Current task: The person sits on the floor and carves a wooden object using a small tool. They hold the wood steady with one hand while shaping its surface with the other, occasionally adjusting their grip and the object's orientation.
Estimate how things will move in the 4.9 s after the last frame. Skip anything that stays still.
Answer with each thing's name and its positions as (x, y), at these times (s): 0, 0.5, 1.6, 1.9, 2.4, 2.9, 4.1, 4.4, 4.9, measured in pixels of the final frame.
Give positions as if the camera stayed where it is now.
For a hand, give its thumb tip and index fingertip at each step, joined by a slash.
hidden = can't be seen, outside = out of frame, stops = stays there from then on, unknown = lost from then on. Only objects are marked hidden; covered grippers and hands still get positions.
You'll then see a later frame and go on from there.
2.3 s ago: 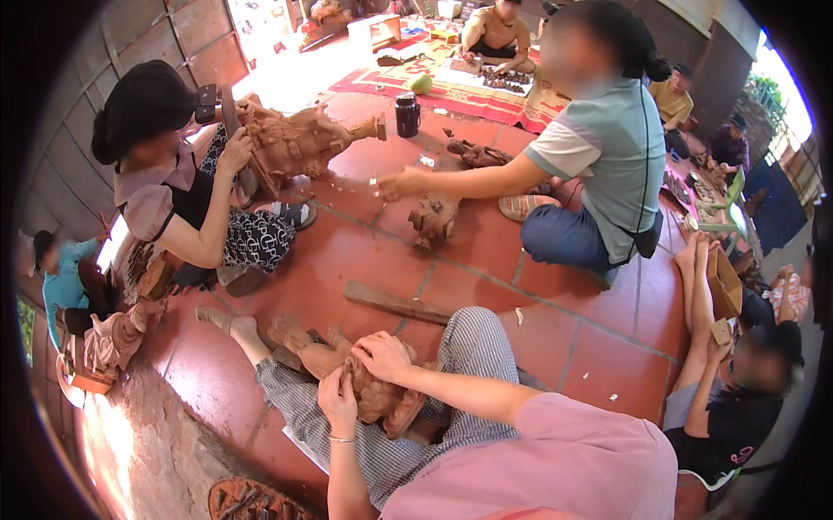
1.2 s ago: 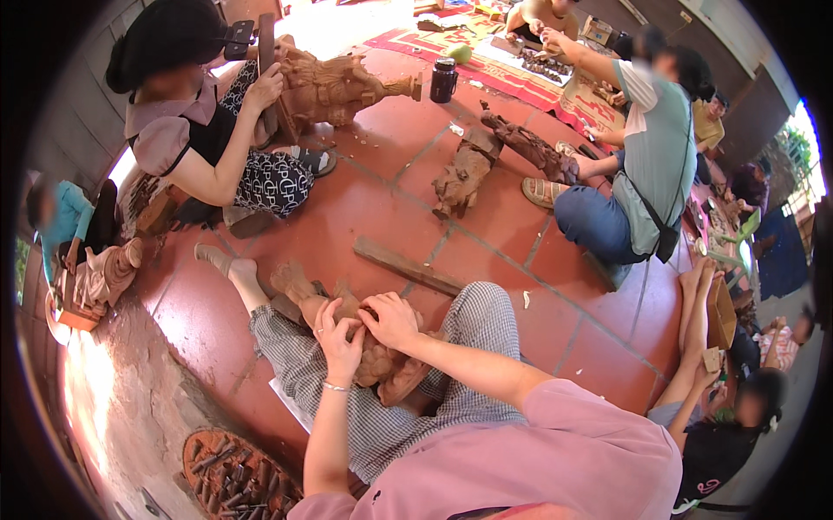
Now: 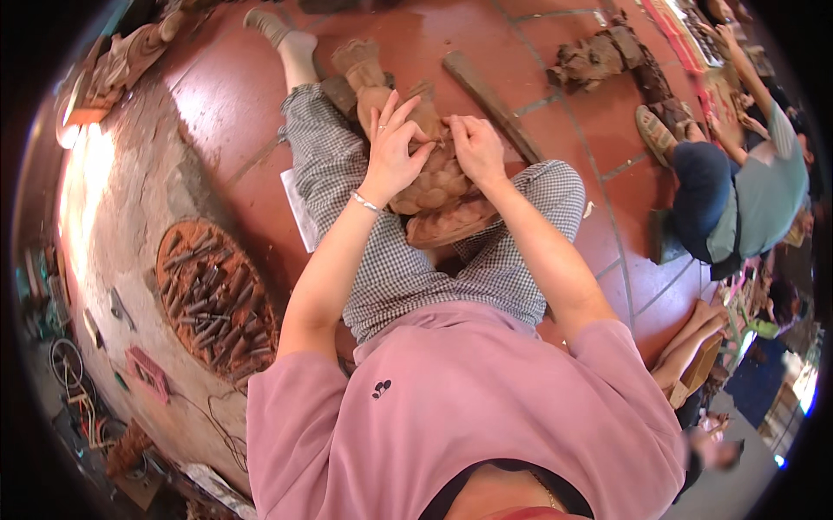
carved wooden statue: (432, 175) (428, 171) (426, 167) (425, 168) (431, 172) (434, 167) (440, 172) (441, 168) (419, 151)
small thin carving tool: (427, 142) (413, 156) (420, 145) (426, 132) (434, 135) (431, 127) hidden hidden (366, 114)
left hand: (431, 145)/(417, 145) (417, 157)/(405, 157) (420, 147)/(407, 146) (428, 133)/(417, 135) (435, 137)/(423, 140) (429, 129)/(420, 133) (429, 118)/(423, 120) (424, 133)/(416, 137) (370, 116)/(366, 113)

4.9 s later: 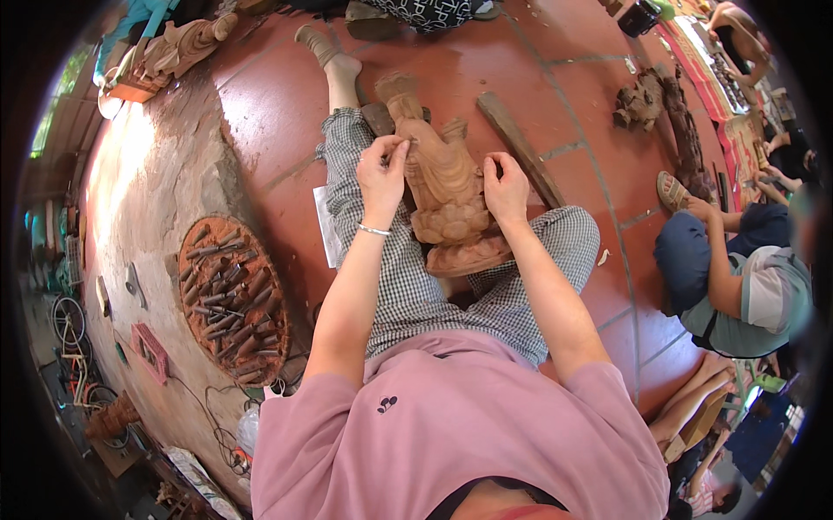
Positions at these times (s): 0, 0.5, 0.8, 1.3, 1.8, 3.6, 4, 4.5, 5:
carved wooden statue: (445, 185) (444, 197) (444, 197) (444, 197) (444, 197) (445, 190) (448, 199) (452, 203) (443, 195)
small thin carving tool: (401, 143) (433, 158) (455, 165) (454, 177) (458, 174) (436, 174) (462, 165) (464, 162) (429, 174)
left hand: (405, 145)/(401, 142) (428, 159)/(428, 152) (443, 165)/(438, 157) (447, 183)/(445, 168) (456, 181)/(452, 164) (439, 172)/(428, 168) (456, 166)/(446, 165) (459, 167)/(449, 165) (426, 171)/(412, 168)
right hand: (487, 160)/(488, 160) (471, 169)/(478, 158) (468, 168)/(469, 151) (472, 179)/(470, 154) (475, 168)/(471, 180) (476, 163)/(481, 167) stops

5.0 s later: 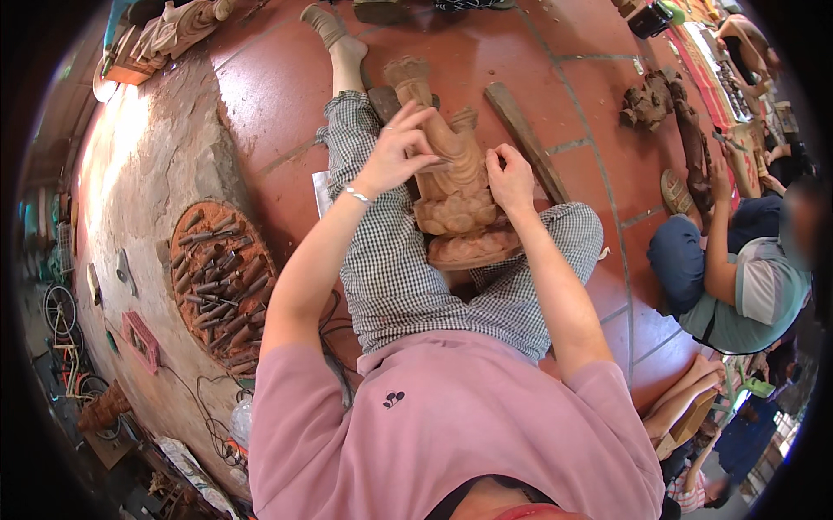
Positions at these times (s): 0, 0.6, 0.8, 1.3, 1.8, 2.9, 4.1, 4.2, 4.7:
carved wooden statue: (453, 185) (450, 176) (449, 183) (448, 183) (441, 167) (442, 165) (455, 183) stops
small thin carving tool: (437, 162) (440, 166) (462, 170) (467, 177) hidden hidden (432, 161) (431, 167) (437, 161)
left hand: (434, 159)/(420, 155) (441, 159)/(431, 156) (458, 163)/(449, 160) (465, 165)/(459, 163) (394, 83)/(395, 76) (377, 97)/(378, 98) (436, 161)/(435, 151) (440, 166)/(436, 158) (445, 156)/(435, 157)
right hand: (489, 152)/(493, 160) (491, 155)/(496, 162) (495, 157)/(500, 163) (503, 162)/(508, 168) (496, 158)/(500, 162) (476, 156)/(483, 157) (470, 153)/(476, 157) stops

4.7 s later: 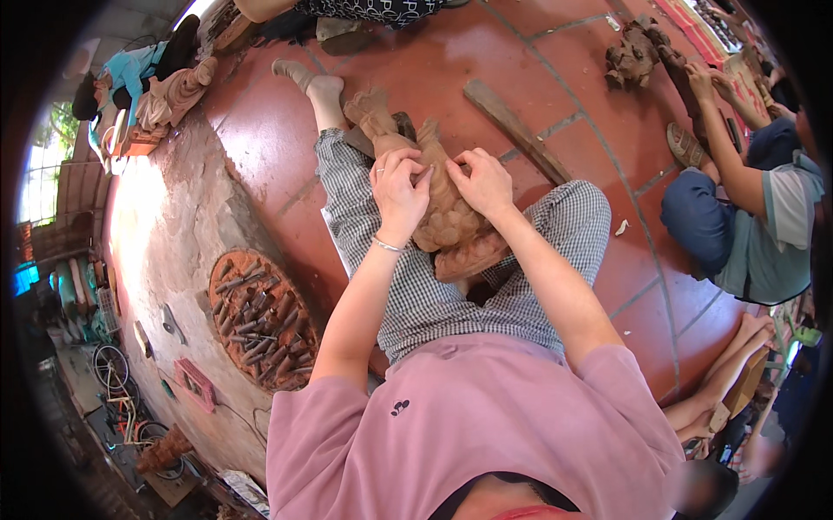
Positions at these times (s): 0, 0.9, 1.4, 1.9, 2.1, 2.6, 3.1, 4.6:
long wooden stick: (517, 131) (517, 131) (517, 131) (517, 131) (513, 121) (457, 149) (461, 151) (413, 110)
left hand: (430, 168)/(420, 172) (433, 160)/(428, 159) (437, 154)/(430, 151) (434, 158)/(426, 158) (432, 161)/(425, 160) stops
right hand: (450, 162)/(459, 164) (593, 192)/(598, 180) (577, 276)/(585, 268) (569, 168)/(570, 157) (538, 149)/(542, 137) (488, 163)/(479, 151) (496, 177)/(496, 160) (466, 152)/(468, 162)

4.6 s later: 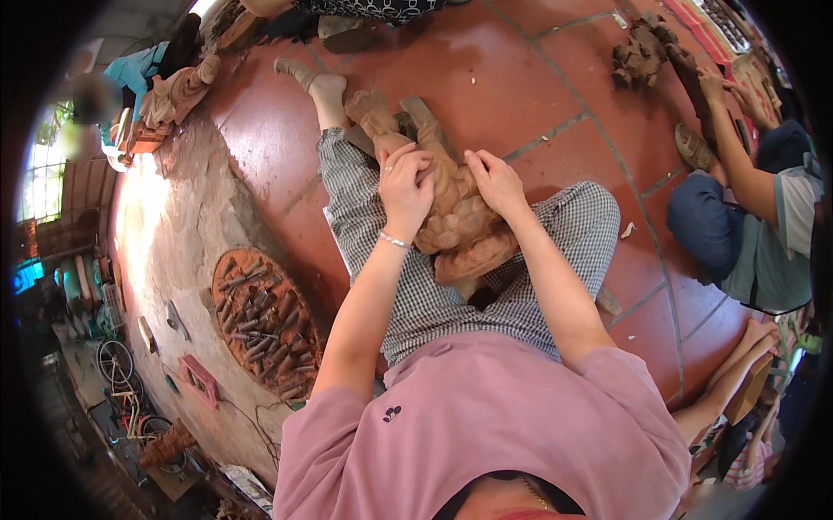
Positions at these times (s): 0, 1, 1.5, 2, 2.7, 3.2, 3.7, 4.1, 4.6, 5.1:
small thin carving tool: (426, 174) (429, 175) (426, 161) (432, 167) (432, 164) (434, 170) (431, 171) (435, 173) (434, 177) (423, 194)
left hand: (428, 165)/(422, 167) (433, 166)/(423, 174) (432, 165)/(421, 167) (436, 171)/(427, 169) (439, 165)/(430, 165) (439, 175)/(434, 171) (439, 176)/(434, 172) (441, 176)/(436, 174) (437, 180)/(432, 178) (435, 191)/(425, 191)

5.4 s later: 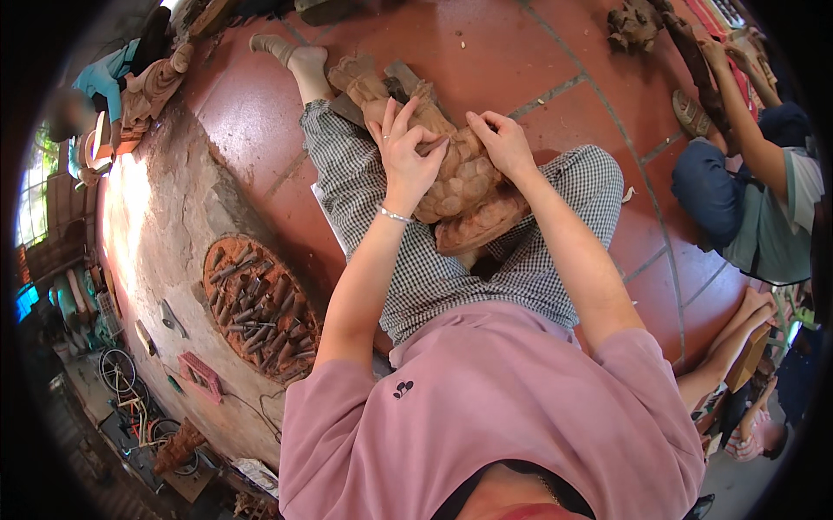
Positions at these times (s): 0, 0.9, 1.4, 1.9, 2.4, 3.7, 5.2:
small thin carving tool: (437, 142) (438, 114) (421, 151) (427, 147) (426, 150) (443, 144) (440, 138)
left hand: (443, 144)/(429, 150) (438, 119)/(432, 123) (425, 146)/(418, 146) (436, 147)/(427, 145) (434, 152)/(428, 148) (441, 150)/(440, 144) (441, 136)/(435, 139)

